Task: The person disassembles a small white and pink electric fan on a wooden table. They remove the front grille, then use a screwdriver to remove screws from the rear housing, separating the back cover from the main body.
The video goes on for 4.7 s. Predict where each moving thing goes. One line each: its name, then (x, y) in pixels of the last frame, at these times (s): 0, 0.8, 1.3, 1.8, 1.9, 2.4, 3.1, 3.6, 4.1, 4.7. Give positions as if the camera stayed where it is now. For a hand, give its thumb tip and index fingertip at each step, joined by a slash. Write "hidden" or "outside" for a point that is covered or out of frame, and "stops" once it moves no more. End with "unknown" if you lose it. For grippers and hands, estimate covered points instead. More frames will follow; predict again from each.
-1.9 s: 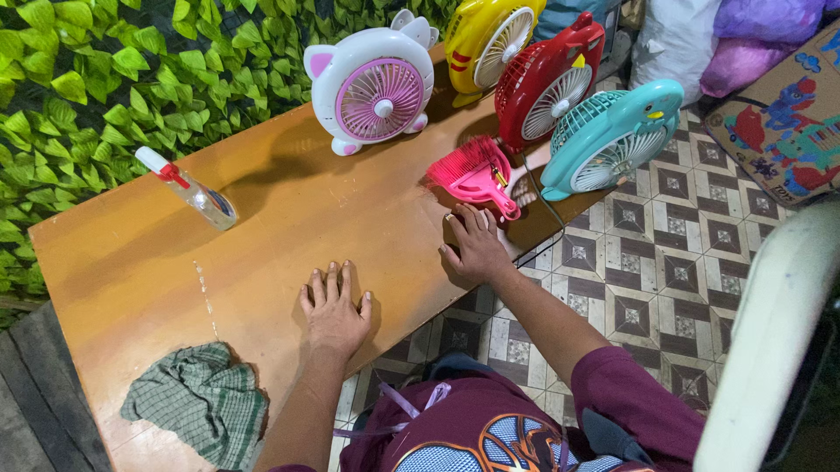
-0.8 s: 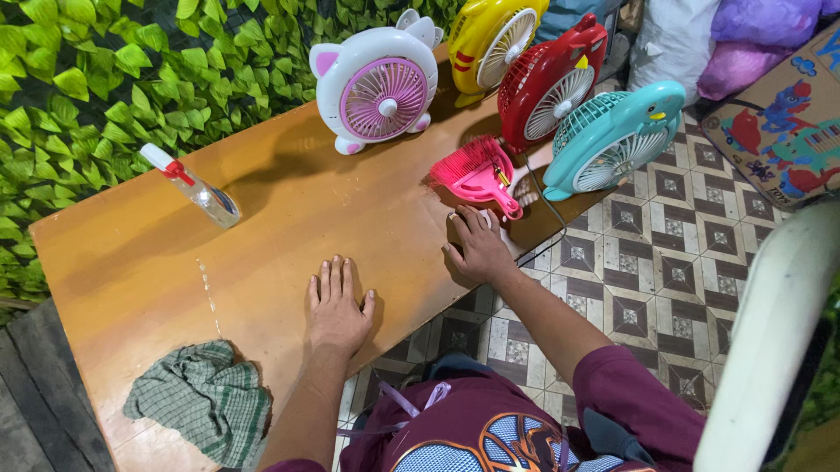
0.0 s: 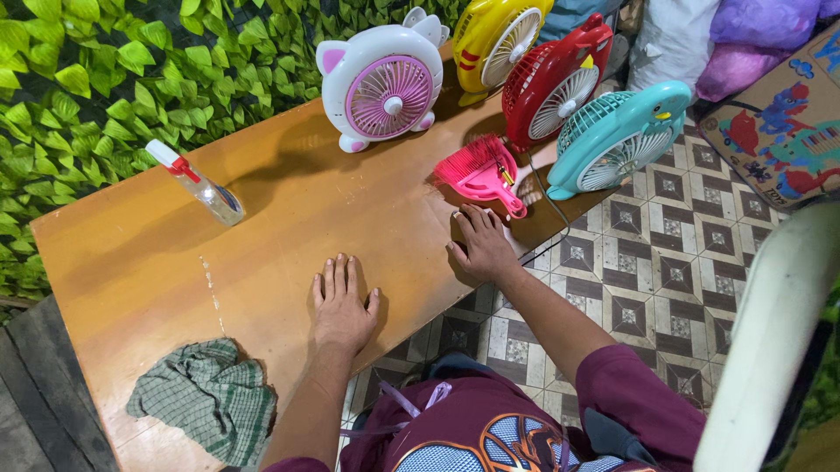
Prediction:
white and pink cat-shaped fan: (385, 87) (385, 87) (385, 87) (385, 87) (385, 87) (385, 87) (385, 87) (385, 87) (389, 88) (377, 132)
small round white cap: (392, 106) (392, 106) (392, 106) (392, 106) (392, 106) (392, 106) (392, 106) (392, 106) (392, 106) (390, 155)
left hand: (374, 291)/(349, 257) (376, 291)/(350, 258) (377, 292)/(350, 259) (381, 290)/(354, 258) (381, 291)/(355, 260) (383, 299)/(355, 273) (383, 299)/(355, 275) (381, 304)/(354, 278) (381, 310)/(352, 284) (361, 232)/(314, 217)
right hand: (451, 246)/(459, 213) (452, 246)/(460, 213) (451, 247)/(460, 214) (456, 246)/(462, 212) (457, 245)/(463, 211) (454, 244)/(457, 208) (453, 240)/(454, 205) (446, 174)/(454, 141) (414, 69)/outside (407, 110)/(413, 58)

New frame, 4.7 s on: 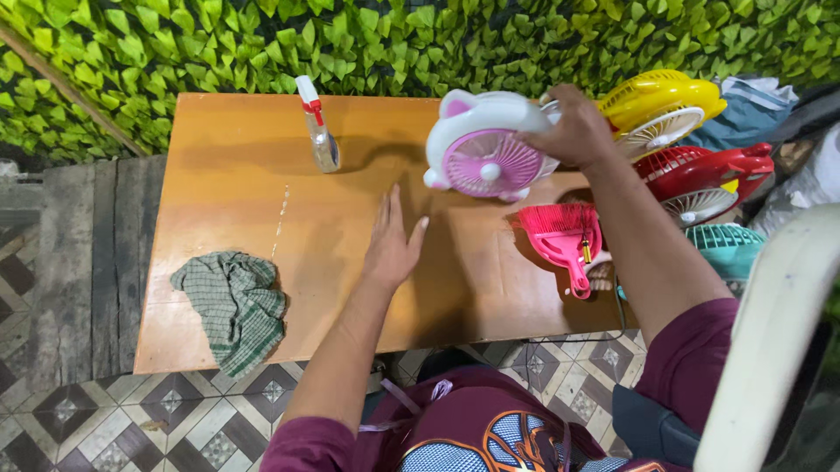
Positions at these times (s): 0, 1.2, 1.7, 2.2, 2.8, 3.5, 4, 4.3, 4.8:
white and pink cat-shaped fan: (491, 147) (432, 237) stops
small round white cap: (490, 172) (436, 230) (442, 234) stops
left hand: (423, 223)/(390, 188) (387, 227)/(370, 242) (414, 238)/(400, 211) (430, 243)/(397, 210) stops
right hand: (520, 141)/(550, 99) (456, 216)/(470, 199) (437, 247)/(447, 225) (441, 248)/(448, 223) (440, 248)/(458, 222) stops

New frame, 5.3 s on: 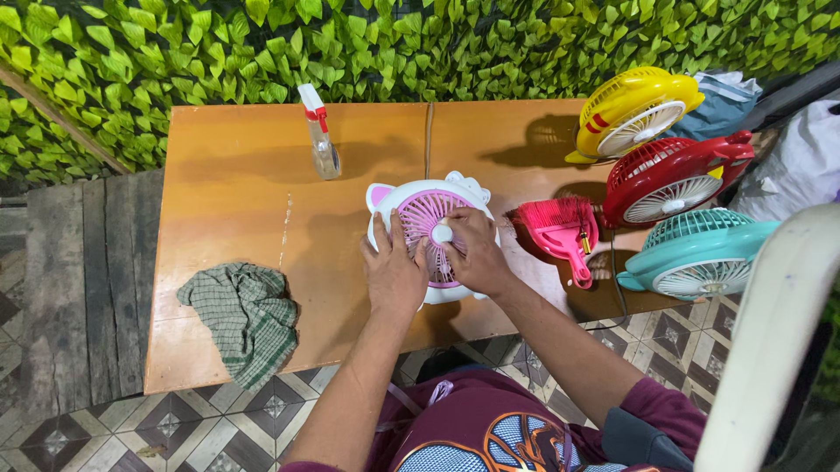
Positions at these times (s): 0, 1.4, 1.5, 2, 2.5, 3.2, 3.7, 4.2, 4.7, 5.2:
small round white cap: (442, 233) (444, 235) (443, 235) hidden hidden hidden (443, 231) (393, 257) hidden hidden
left hand: (425, 243)/(392, 212) (426, 245)/(392, 215) (426, 243)/(392, 214) (442, 256)/(449, 229) (438, 241)/(431, 222) (439, 250)/(437, 220) (446, 236)/(431, 220) (401, 258)/(395, 246) (382, 252)/(372, 248) (345, 295)/(348, 291)
right hand: (442, 251)/(446, 220) (439, 249)/(458, 220) (440, 249)/(451, 223) (470, 253)/(470, 207) (463, 255)/(464, 211) (444, 261)/(457, 214) (451, 258)/(457, 214) (449, 251)/(448, 229) (520, 214)/(524, 206) (580, 247)/(594, 241)

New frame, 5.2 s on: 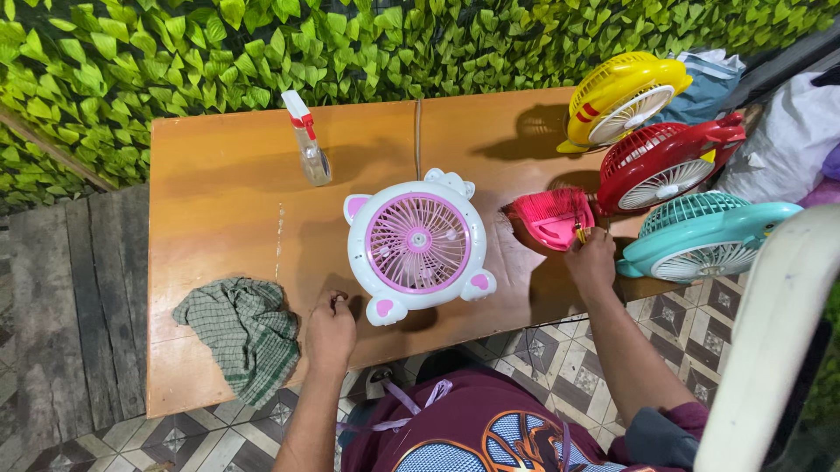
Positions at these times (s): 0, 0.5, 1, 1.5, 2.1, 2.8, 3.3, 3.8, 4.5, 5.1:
green checked cloth: (241, 333) (237, 317) (261, 311) (526, 274) (533, 255) (510, 268) stops
pink dustpan: (556, 224) (556, 224) (556, 224) (558, 230) (606, 202) (429, 235) (243, 302) (251, 294) (266, 291) (249, 296)
pink hand brush: (553, 214) (553, 214) (553, 214) (553, 217) (607, 186) (414, 219) (242, 279) (226, 282) (538, 181) (527, 192)
yellow and black screwdriver: (580, 235) (579, 245) (581, 264) (577, 263) (610, 258) (480, 266) (329, 320) (323, 307) (575, 223) (561, 238)
left hand: (339, 299)/(342, 295) (277, 311)/(236, 316) (274, 326)/(253, 340) (527, 320)/(519, 303) (529, 292)/(517, 272) (371, 293)/(379, 285) (290, 304)/(321, 302) (289, 305)/(303, 318) (254, 319)/(256, 336) (239, 321)/(224, 334)
right hand: (575, 239)/(589, 233) (575, 248)/(593, 245) (577, 264)/(589, 259) (575, 267)/(577, 263) (590, 259)/(606, 250) (466, 272)/(467, 245) (337, 316)/(348, 300) (329, 304)/(330, 286) (563, 215)/(569, 215) (551, 233)/(576, 226)

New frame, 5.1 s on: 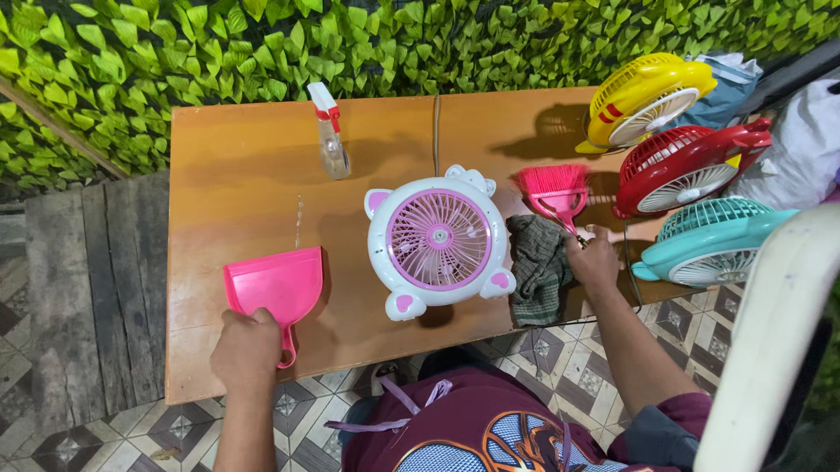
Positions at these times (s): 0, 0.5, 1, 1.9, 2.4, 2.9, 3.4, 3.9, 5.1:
yellow and black screwdriver: (580, 240) (564, 222) (541, 197) (488, 197) (481, 206) (469, 202) (450, 210) (430, 224) hidden
left hand: (256, 311)/(241, 324) (309, 291)/(292, 283) (452, 249)/(439, 217) (454, 252)/(443, 222) (453, 254)/(449, 228) (436, 238)/(444, 228) (433, 237)/(433, 232) (427, 246)/(427, 237) (477, 229)/(475, 206)
right hand: (569, 235)/(594, 229) (557, 230)/(556, 223) (543, 190)/(531, 193) (477, 207)/(473, 205) (471, 217)/(462, 212) (467, 222)/(461, 204) (450, 234)/(445, 221) (430, 239)/(425, 234) (457, 245)/(455, 225)

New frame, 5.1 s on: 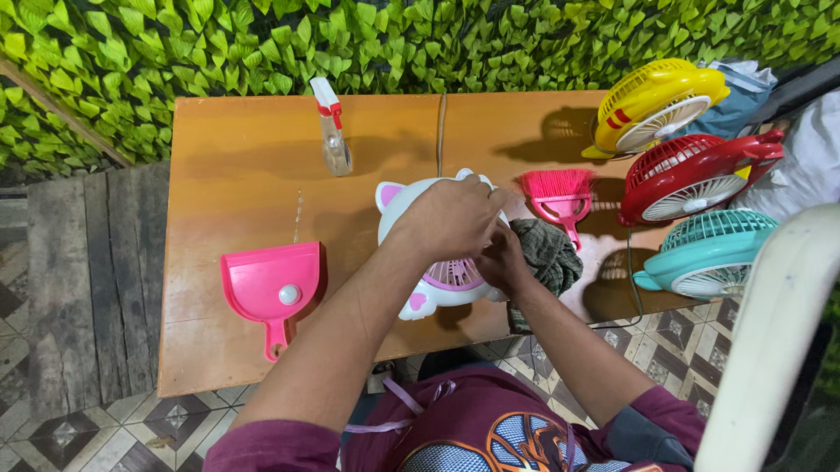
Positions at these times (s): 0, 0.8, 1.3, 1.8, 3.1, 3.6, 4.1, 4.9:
yellow and black screwdriver: hidden hidden hidden (469, 191) (464, 203) (393, 205) (372, 238) (262, 286)
left hand: (485, 227)/(483, 205) (492, 230)/(486, 212) (492, 218)/(478, 205) (479, 196)/(464, 187) (489, 208)/(458, 199) (408, 200)/(399, 206) (396, 239)/(398, 243) (278, 287)/(268, 303)
right hand: (461, 243)/(460, 223) (458, 246)/(455, 225) (454, 245)/(451, 229) (454, 245)/(456, 227) (453, 241)/(451, 226) (436, 237)/(439, 220) (421, 249)/(425, 225) (449, 244)/(453, 223)

